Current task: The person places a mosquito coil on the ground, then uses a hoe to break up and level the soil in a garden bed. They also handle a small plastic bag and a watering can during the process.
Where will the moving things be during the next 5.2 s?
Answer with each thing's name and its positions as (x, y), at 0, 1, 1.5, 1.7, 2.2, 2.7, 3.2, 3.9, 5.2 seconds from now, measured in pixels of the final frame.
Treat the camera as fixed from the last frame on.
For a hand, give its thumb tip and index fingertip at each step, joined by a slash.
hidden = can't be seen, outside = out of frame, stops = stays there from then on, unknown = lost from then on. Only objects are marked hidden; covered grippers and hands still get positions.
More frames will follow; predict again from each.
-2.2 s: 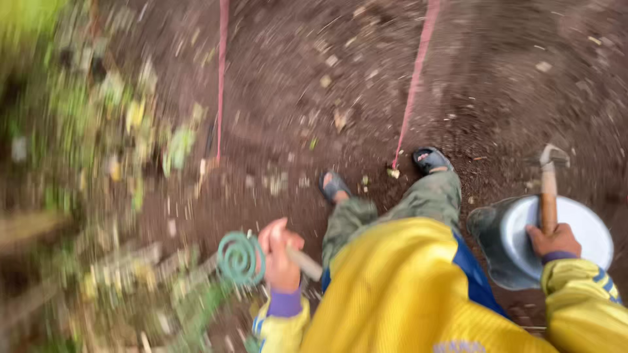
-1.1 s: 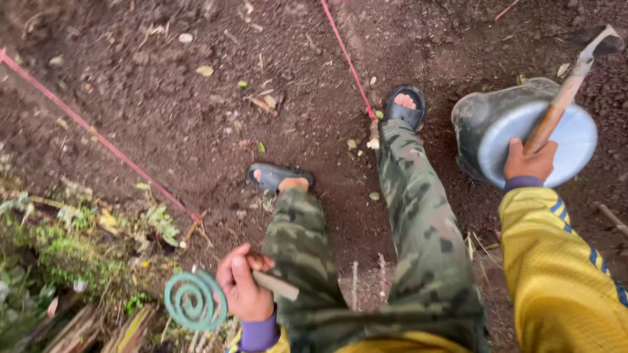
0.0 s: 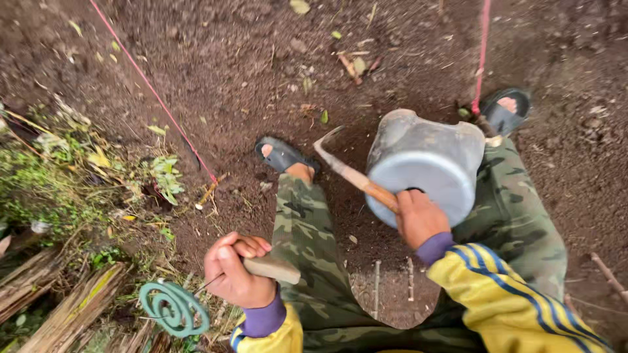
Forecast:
green spiral mosquito coil: (174, 308) (67, 299) outside hidden hidden hidden outside outside (510, 47)
small wooden-handled hoe: (359, 180) (379, 128) (491, 14) outside outside outside outside (434, 81) (327, 189)
gray plastic stool: (425, 169) (341, 159) (378, 79) (387, 29) (329, 9) outside outside stops
gray rectangular whetstone: (272, 270) (137, 310) outside (116, 351) hidden outside outside (429, 2) (332, 115)
left hand: (222, 251)/(234, 239) (102, 273)/(116, 259) (81, 290)/(125, 266) (57, 227)/(116, 204) unknown
right hand: (396, 211)/(400, 199) (326, 162)/(355, 165) (385, 41)/(416, 67) outside outside outside outside outside/(415, 10) (313, 122)/(311, 126)

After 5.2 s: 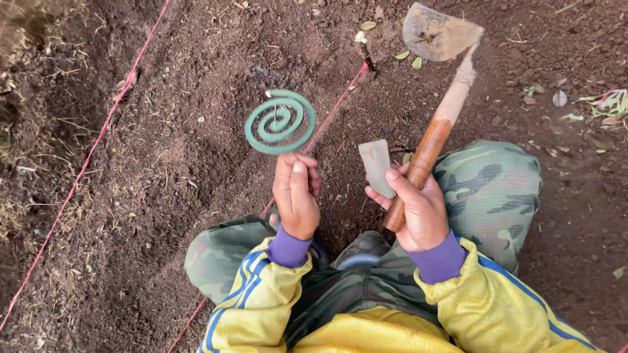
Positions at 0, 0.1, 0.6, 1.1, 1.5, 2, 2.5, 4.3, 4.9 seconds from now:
green spiral mosquito coil: (280, 122) (279, 106) (357, 80) (380, 106) (392, 117) (391, 113) stops
small wooden-handled hoe: (444, 116) (444, 119) (498, 168) (519, 187) (520, 191) (519, 186) (476, 183) (371, 133) (399, 155)
gray rectangular whetstone: (378, 168) (378, 169) (431, 195) (445, 211) (442, 214) (444, 210) (399, 200) (370, 173) (421, 187)
left hand: (297, 163)/(308, 165) (302, 153)/(315, 154) (361, 105)/(362, 100) (380, 117)/(381, 114) (391, 127)/(395, 120) (396, 128)/(392, 130) (415, 188)/(422, 199) (386, 166)/(388, 160) (415, 176)/(414, 176)
right hand: (392, 176)/(401, 174) (395, 180)/(401, 178) (440, 201)/(445, 202) (458, 220)/(459, 222) (455, 221)/(458, 222) (454, 217)/(456, 218) (431, 220)/(427, 216) (558, 84)/(537, 89) (427, 194)/(440, 162)

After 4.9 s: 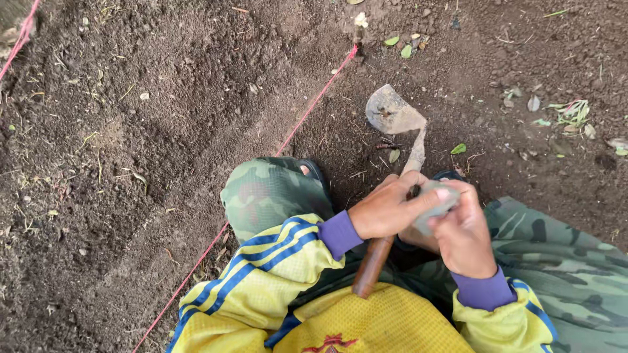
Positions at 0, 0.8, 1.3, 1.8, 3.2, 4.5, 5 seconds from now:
small wooden-handled hoe: (412, 169) (475, 189) (414, 129) (388, 116) (417, 179) (425, 113) (451, 135)
gray rectangular whetstone: (435, 204) (444, 199) (449, 196) (449, 211) (405, 230) (414, 219) (412, 192)
left hand: (434, 195)/(425, 190) (434, 224)/(443, 187) (430, 157)/(419, 151) (389, 139)/(377, 116) (408, 194)/(411, 173) (381, 154)/(387, 156) (379, 155)/(387, 154)
right hand: (442, 213)/(455, 178) (441, 175)/(443, 170) (456, 173)/(451, 175) (447, 208)/(453, 190) (392, 242)/(405, 216) (403, 218)/(418, 194) (388, 208)/(404, 185)

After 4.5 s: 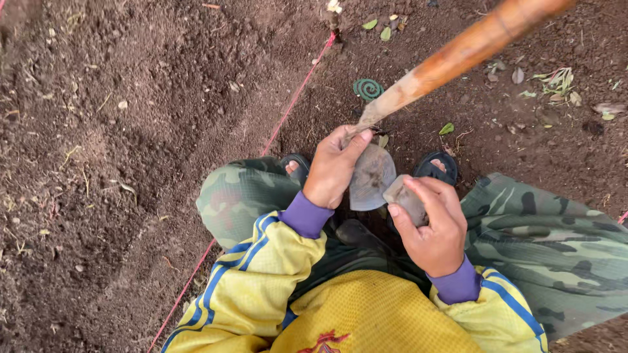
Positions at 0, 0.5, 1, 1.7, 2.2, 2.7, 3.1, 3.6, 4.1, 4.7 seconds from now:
small wooden-handled hoe: (407, 91) (436, 111) (404, 94) (463, 130) (405, 94) (364, 106) (364, 95) (376, 96) (394, 105) (406, 117)
gray rectangular whetstone: (405, 199) (401, 172) (383, 200) (408, 164) (397, 183) (387, 193) (434, 183) (393, 174) (399, 165) (398, 184)
left hand: (368, 138)/(374, 139) (366, 139)/(374, 137) (358, 138)/(367, 135) (373, 144)/(381, 142) (353, 133)/(360, 129) (349, 136)/(351, 135) (361, 135)/(351, 130) (355, 134)/(350, 135) (358, 139)/(350, 128) (367, 146)/(362, 123)
right hand: (394, 199)/(407, 174) (379, 191)/(393, 166) (372, 195)/(386, 170) (385, 188)/(399, 164) (381, 188)/(394, 165) (390, 185)/(406, 164) (452, 173)/(430, 156) (383, 192)/(395, 170) (381, 188)/(394, 167) (387, 194)/(400, 171)

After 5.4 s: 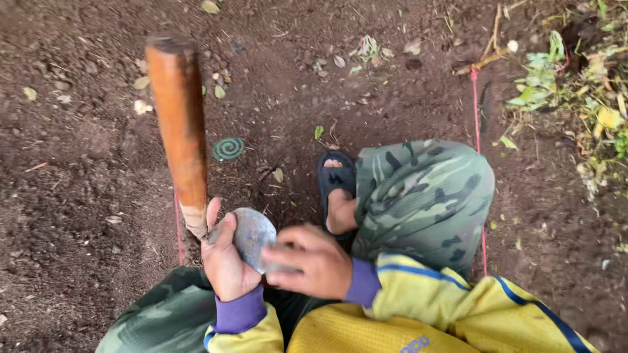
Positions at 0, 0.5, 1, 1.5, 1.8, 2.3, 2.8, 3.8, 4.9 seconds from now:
small wooden-handled hoe: (192, 196) (229, 169) (270, 143) (288, 132) (277, 129) (263, 125) (272, 144) (271, 141) (264, 155)
gray rectangular whetstone: (280, 258) (277, 247) (274, 203) (281, 179) (277, 180) (264, 195) (263, 213) (285, 239) (284, 243)
left hand: (235, 219)/(224, 203) (237, 204)/(227, 186) (249, 191)/(239, 177) (261, 170)/(259, 161) (251, 170)/(250, 159) (231, 186)/(229, 178) (243, 192)/(242, 183) (259, 190)/(255, 175) (257, 198)/(255, 182)
right hand: (271, 259)/(264, 230) (277, 249)/(268, 225) (285, 225)/(276, 202) (291, 198)/(284, 182) (284, 200)/(276, 184) (272, 219)/(264, 199) (274, 231)/(262, 210) (284, 234)/(274, 212) (283, 236)/(273, 214)

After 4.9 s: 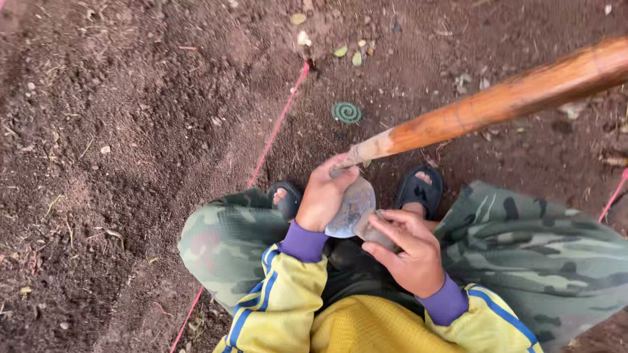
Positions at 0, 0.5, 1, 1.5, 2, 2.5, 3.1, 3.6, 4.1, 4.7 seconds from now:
small wooden-handled hoe: (395, 140) (395, 145) (424, 153) (414, 145) (397, 132) (393, 137) (406, 150) (405, 150) (394, 147) (398, 168)
gray rectangular whetstone: (375, 230) (371, 229) (375, 218) (385, 195) (381, 196) (375, 219) (388, 192) (374, 204) (374, 223) (387, 205)
left hand: (365, 175)/(369, 160) (362, 176)/(366, 161) (362, 176)/(367, 162) (353, 170)/(355, 158) (346, 163)/(348, 155) (351, 168)/(354, 158) (353, 173)/(356, 162) (355, 171)/(358, 161) (359, 178)/(362, 164) (361, 185)/(364, 172)

